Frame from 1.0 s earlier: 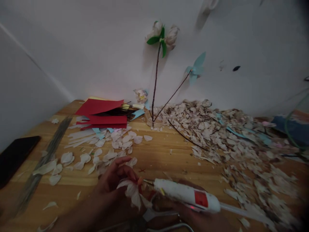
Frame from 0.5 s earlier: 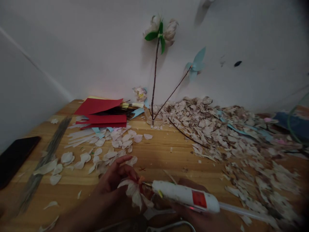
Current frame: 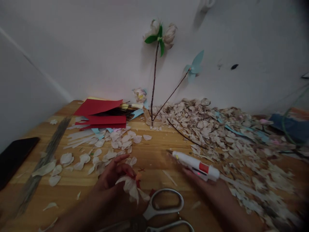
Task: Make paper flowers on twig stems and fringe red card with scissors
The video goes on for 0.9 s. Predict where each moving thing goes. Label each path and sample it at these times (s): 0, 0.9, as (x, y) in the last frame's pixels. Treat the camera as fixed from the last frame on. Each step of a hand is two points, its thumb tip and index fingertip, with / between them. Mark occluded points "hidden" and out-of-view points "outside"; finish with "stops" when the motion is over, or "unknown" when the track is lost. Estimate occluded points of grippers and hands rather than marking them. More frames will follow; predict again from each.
white hot glue gun: (196, 166) (195, 160)
white paper flower with red leaves: (132, 186) (125, 182)
silver-handled scissors: (152, 216) (147, 229)
left hand: (130, 180)/(129, 156) (119, 178)/(119, 153)
right hand: (187, 168)/(186, 165) (172, 216)/(159, 202)

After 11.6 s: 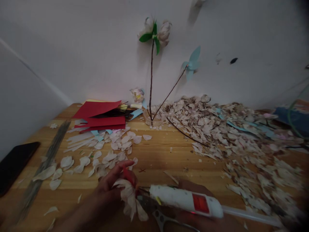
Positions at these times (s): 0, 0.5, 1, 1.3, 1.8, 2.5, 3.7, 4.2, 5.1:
white hot glue gun: hidden hidden (195, 178) (199, 162) (193, 161) (190, 158) stops
white paper flower with red leaves: (129, 196) (130, 196) (125, 191) (122, 186) (114, 162) hidden (121, 125) (125, 131) (153, 140)
forked twig with green- and blue-leaved flowers: (151, 82) (151, 82) (151, 82) (151, 82) (151, 82) (151, 82) (150, 70) (187, 60) (180, 74)
left hand: (131, 189)/(133, 163) (129, 189)/(132, 164) (125, 187)/(127, 159) (119, 184)/(122, 156) (110, 162)/(112, 150) unknown

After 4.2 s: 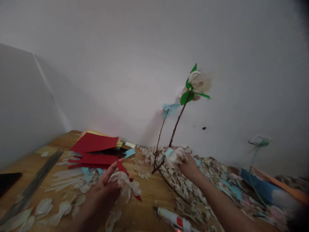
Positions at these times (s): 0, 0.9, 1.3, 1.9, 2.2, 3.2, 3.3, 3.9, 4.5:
white paper flower with red leaves: (126, 184) (147, 201) (149, 201) (152, 205) (156, 206) (163, 205) (164, 205) (157, 188) (152, 176)
forked twig with green- and blue-leaved flowers: (175, 130) (170, 141) (167, 147) (158, 154) (152, 158) (155, 148) (155, 148) (151, 154) (149, 154)
left hand: (123, 182)/(122, 159) (146, 201)/(150, 181) (147, 196)/(150, 168) (142, 205)/(145, 178) (150, 207)/(150, 180) (154, 203)/(161, 177) (155, 203)/(161, 177) (157, 185)/(154, 163) (151, 173)/(149, 157)

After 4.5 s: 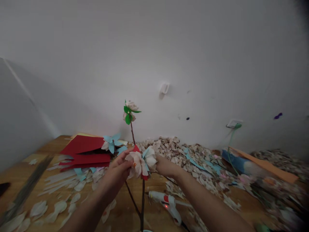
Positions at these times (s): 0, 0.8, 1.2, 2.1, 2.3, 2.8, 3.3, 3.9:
white paper flower with red leaves: (137, 163) (136, 172) (134, 200) (131, 178) (130, 175) (128, 172) (125, 174) (128, 178)
forked twig with green- and blue-leaved flowers: (136, 147) (134, 148) (138, 150) (130, 164) (117, 159) (108, 169) (103, 173) (105, 177)
left hand: (135, 160)/(135, 148) (135, 169)/(135, 152) (131, 208)/(139, 174) unknown
right hand: (138, 165)/(137, 165) (139, 173)/(139, 174) (143, 186)/(143, 189) (148, 176)/(145, 181) (147, 176)/(144, 177) (142, 176)/(140, 179) (151, 181)/(143, 175) (157, 197)/(148, 192)

